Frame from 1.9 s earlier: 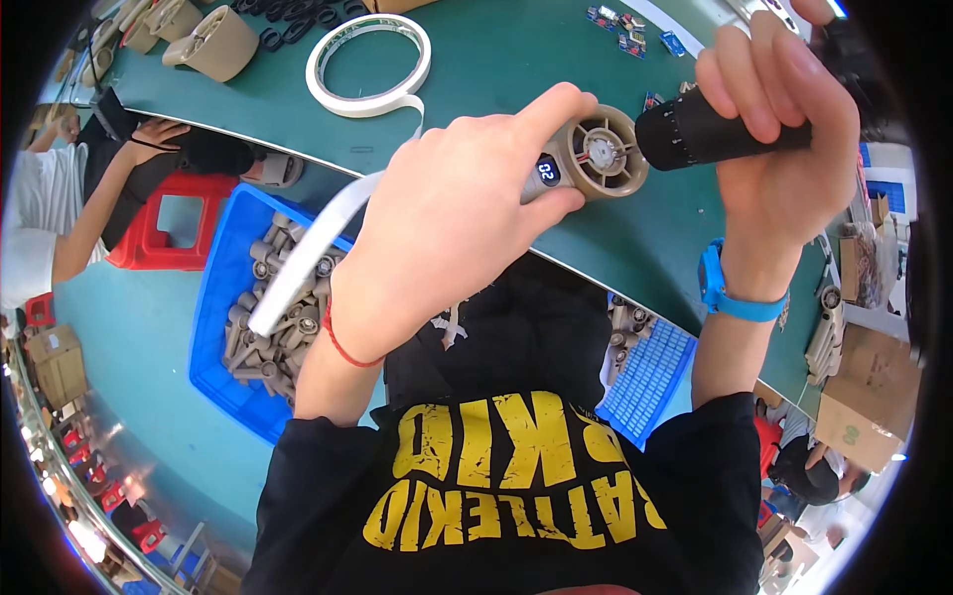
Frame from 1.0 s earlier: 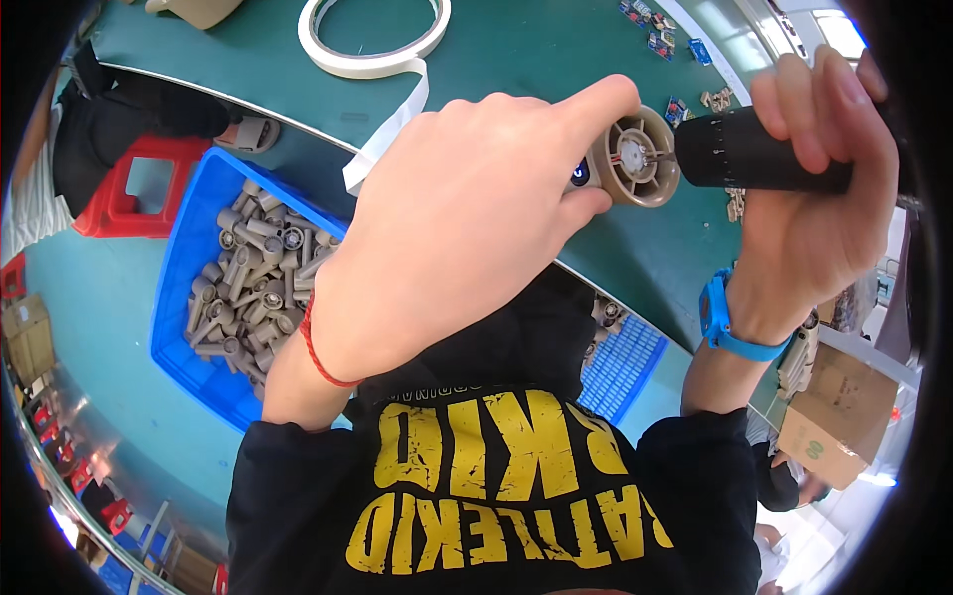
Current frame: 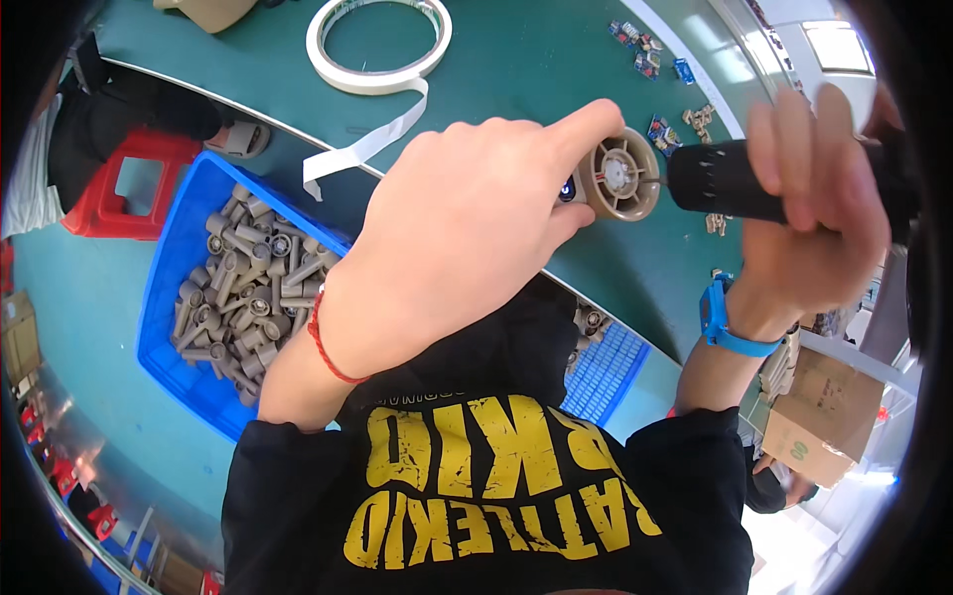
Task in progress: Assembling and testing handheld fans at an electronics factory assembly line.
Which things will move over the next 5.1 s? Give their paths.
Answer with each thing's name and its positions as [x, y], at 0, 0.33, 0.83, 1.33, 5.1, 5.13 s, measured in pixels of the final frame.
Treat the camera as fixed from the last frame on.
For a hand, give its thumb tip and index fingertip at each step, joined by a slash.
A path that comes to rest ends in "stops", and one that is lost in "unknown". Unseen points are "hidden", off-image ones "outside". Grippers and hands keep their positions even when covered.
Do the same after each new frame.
black electric screwdriver: [782, 181] [800, 153] [802, 160] [781, 158] hidden hidden
right hand: [855, 166]/[868, 187] [838, 139]/[842, 76] [812, 113]/[824, 56] [817, 136]/[839, 121] [769, 306]/[760, 297] [769, 309]/[761, 298]

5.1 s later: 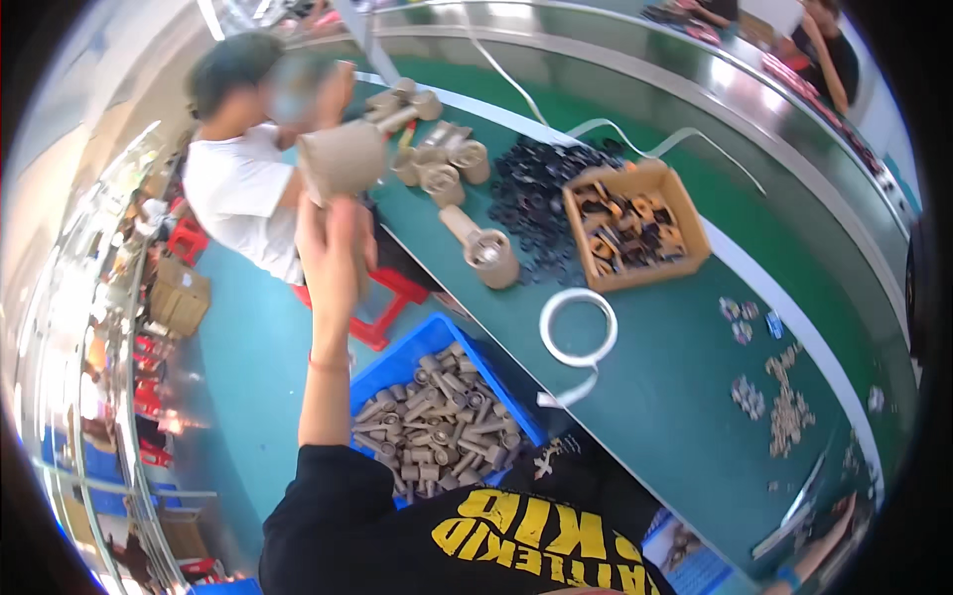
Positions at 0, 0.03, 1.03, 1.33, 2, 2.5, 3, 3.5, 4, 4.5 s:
beige handheld fan: [343, 181] [385, 199] [767, 493] [768, 495] [769, 499] [769, 502] [756, 472] [758, 467] [755, 468] [717, 456]
beige handheld fan: [479, 247] [479, 247] [479, 247] [478, 242] [438, 252] [265, 587] [547, 305] [656, 364] [660, 366] [673, 381]
left hand: [326, 192]/[326, 182] [377, 229]/[372, 209] [699, 542]/[741, 498] [499, 296]/[517, 268] [452, 300]/[443, 277] outside/[370, 550] [593, 425]/[572, 387] [668, 416]/[663, 387] [679, 416]/[668, 388] [689, 435]/[683, 402]
right hand: [853, 497]/[849, 489] [853, 500]/[850, 490] [752, 531]/[755, 471] unknown

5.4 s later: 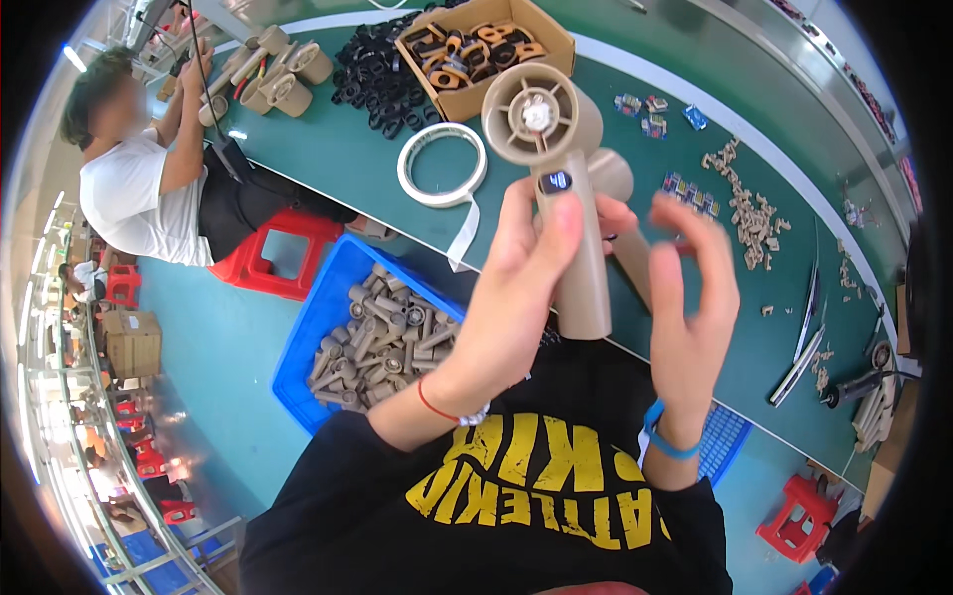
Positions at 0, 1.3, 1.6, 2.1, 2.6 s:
beige handheld fan: [557, 178] [597, 245] [592, 240] [585, 242] [587, 255]
left hand: [562, 194]/[584, 175] [627, 295]/[552, 110] [627, 285]/[544, 109] [615, 281]/[543, 117] [610, 303]/[541, 132]
right hand: [640, 257]/[668, 197] [616, 313]/[600, 309] [600, 312]/[589, 291] [597, 312]/[586, 277] [602, 317]/[586, 303]

